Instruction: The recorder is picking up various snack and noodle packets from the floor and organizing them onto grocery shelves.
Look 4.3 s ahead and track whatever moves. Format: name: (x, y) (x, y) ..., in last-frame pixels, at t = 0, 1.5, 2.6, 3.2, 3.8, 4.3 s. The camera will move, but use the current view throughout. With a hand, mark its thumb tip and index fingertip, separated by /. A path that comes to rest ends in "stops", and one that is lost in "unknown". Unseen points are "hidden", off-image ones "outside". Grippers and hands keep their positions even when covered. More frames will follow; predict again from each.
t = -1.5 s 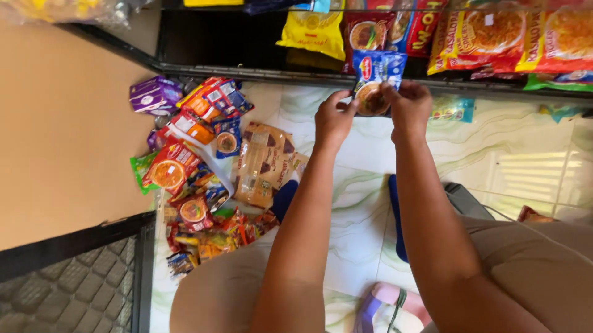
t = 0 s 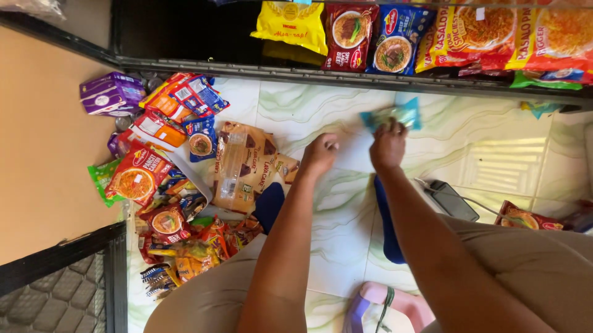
teal snack packet: (392, 117) (292, 125) (285, 139) (274, 126) (294, 138) (309, 131)
left hand: (336, 145)/(335, 136) (298, 127)/(278, 107) (283, 117)/(273, 96) (268, 105)/(259, 89) (282, 108)/(272, 99) (302, 123)/(294, 112)
right hand: (377, 133)/(379, 128) (300, 146)/(290, 113) (298, 149)/(290, 133) (287, 138)/(294, 110) (292, 133)/(291, 121) (317, 110)/(309, 96)

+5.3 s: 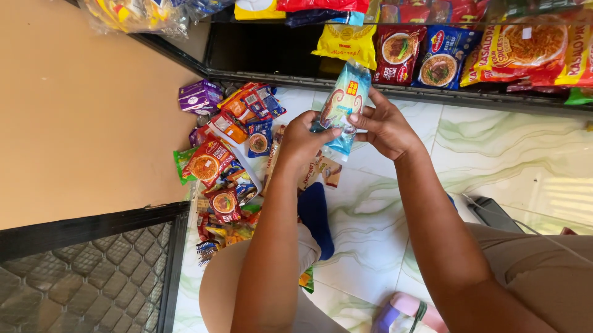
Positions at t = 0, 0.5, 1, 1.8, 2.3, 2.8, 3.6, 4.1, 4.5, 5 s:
teal snack packet: (344, 107) (338, 115) (331, 116) (335, 95) (359, 55) (332, 46) (354, 34) (377, 8) (380, 14) (380, 14)
left hand: (340, 132)/(330, 120) (334, 115)/(327, 105) (331, 110)/(325, 106) (347, 103)/(341, 98) (362, 78)/(352, 68) (338, 81)/(328, 64) (356, 53)/(348, 36) (373, 50)/(373, 19) (374, 51)/(367, 29) (287, 118)/(283, 107)
right hand: (352, 116)/(354, 86) (344, 127)/(345, 104) (339, 138)/(334, 113) (341, 124)/(343, 111) (360, 83)/(382, 70) (349, 64)/(361, 48) (362, 33)/(376, 25) (380, 22)/(381, 14) (403, 25)/outside (330, 92)/(327, 92)

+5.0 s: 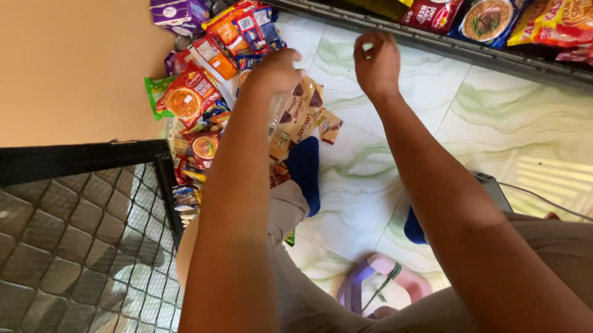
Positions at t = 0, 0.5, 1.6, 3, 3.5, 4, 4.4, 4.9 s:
red pancit canton packet: (188, 98) (188, 98) (188, 98) (322, 78) (351, 62) (355, 61) (364, 56) (399, 47)
brown Lava Cake bag: (298, 116) (298, 116) (351, 144) (380, 167) stops
white tray of small snacks: (220, 109) (231, 128) (290, 119) (382, 107) stops
left hand: (302, 72)/(296, 56) (239, 98)/(228, 83) (320, 138)/(309, 129) (307, 87)/(304, 63) (345, 67)/(329, 36) (348, 65)/(334, 39) (358, 61)/(342, 35) (375, 36)/(371, 29)
right hand: (360, 46)/(357, 45) (335, 98)/(335, 94) (333, 123)/(333, 117) (340, 69)/(358, 57) (375, 51)/(361, 53) (372, 58)/(360, 58) (377, 57)/(370, 50) (416, 44)/(403, 40)

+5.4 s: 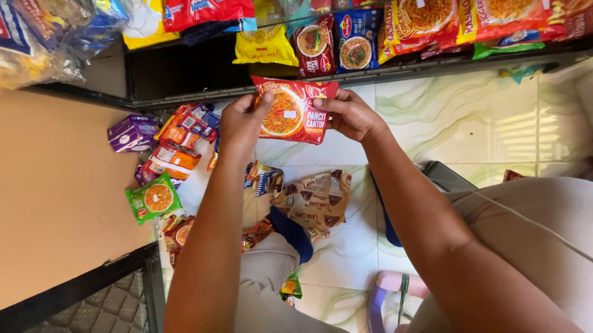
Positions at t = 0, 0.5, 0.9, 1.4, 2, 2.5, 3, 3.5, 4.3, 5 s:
red pancit canton packet: (293, 111) (300, 108) (299, 105) (299, 103) (290, 108) (290, 107) (295, 107) (298, 107) (301, 108) (298, 80)
left hand: (270, 96)/(274, 98) (274, 93)/(270, 100) (270, 92)/(270, 92) (269, 89)/(266, 90) (263, 93)/(257, 98) (262, 93)/(256, 95) (269, 93)/(261, 96) (274, 95)/(266, 97) (275, 92)/(268, 96) (265, 107)/(258, 95)
right hand: (317, 101)/(310, 94) (325, 95)/(320, 86) (331, 85)/(323, 81) (332, 80)/(327, 82) (318, 89)/(313, 86) (318, 90)/(314, 90) (320, 89)/(316, 87) (323, 88)/(319, 86) (318, 97)/(315, 88) (333, 80)/(328, 72)

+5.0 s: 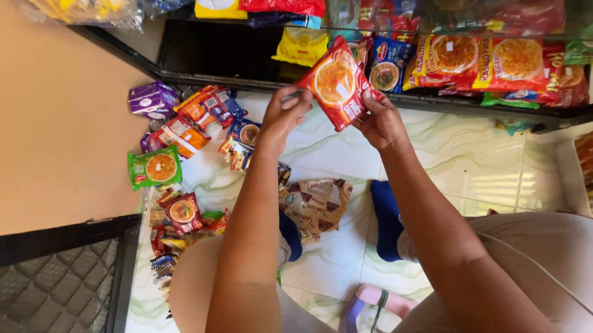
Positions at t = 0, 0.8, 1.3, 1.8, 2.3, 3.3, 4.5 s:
red pancit canton packet: (338, 84) (332, 92) (329, 79) (341, 81) (378, 93) (397, 77) (395, 61)
left hand: (308, 97)/(299, 89) (315, 98)/(314, 100) (319, 87)/(307, 80) (321, 83)/(311, 83) (351, 99)/(334, 86) (354, 97)/(357, 68) (349, 103)/(346, 73)
right hand: (367, 92)/(362, 85) (343, 106)/(343, 99) (337, 89)/(340, 83) (335, 91)/(344, 86) (372, 98)/(374, 97) (370, 100)/(369, 82) (361, 88)/(357, 71)

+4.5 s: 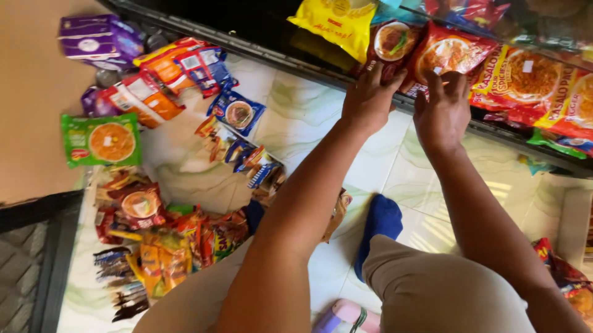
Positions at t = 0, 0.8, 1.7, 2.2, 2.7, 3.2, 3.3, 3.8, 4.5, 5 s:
red pancit canton packet: (448, 61) (474, 25) stops
blue beef noodle packet: (235, 112) (235, 112) (220, 94) (276, 148) (419, 268) (498, 225) (497, 216) (503, 205) (492, 198) (511, 196)
left hand: (393, 107)/(406, 69) (202, 130)/(187, 111) (201, 111)/(168, 97) (246, 120)/(241, 101) (406, 239)/(385, 211) (503, 242)/(482, 194) (504, 225)/(475, 181) (478, 208)/(467, 166) (449, 192)/(433, 162) (477, 214)/(451, 152)
right hand: (419, 96)/(426, 74) (265, 128)/(266, 123) (233, 100)/(232, 79) (293, 170)/(292, 126) (450, 269)/(445, 221) (569, 191)/(557, 176) (565, 208)/(558, 174) (533, 229)/(525, 185) (511, 217)/(499, 183) (502, 239)/(507, 179)

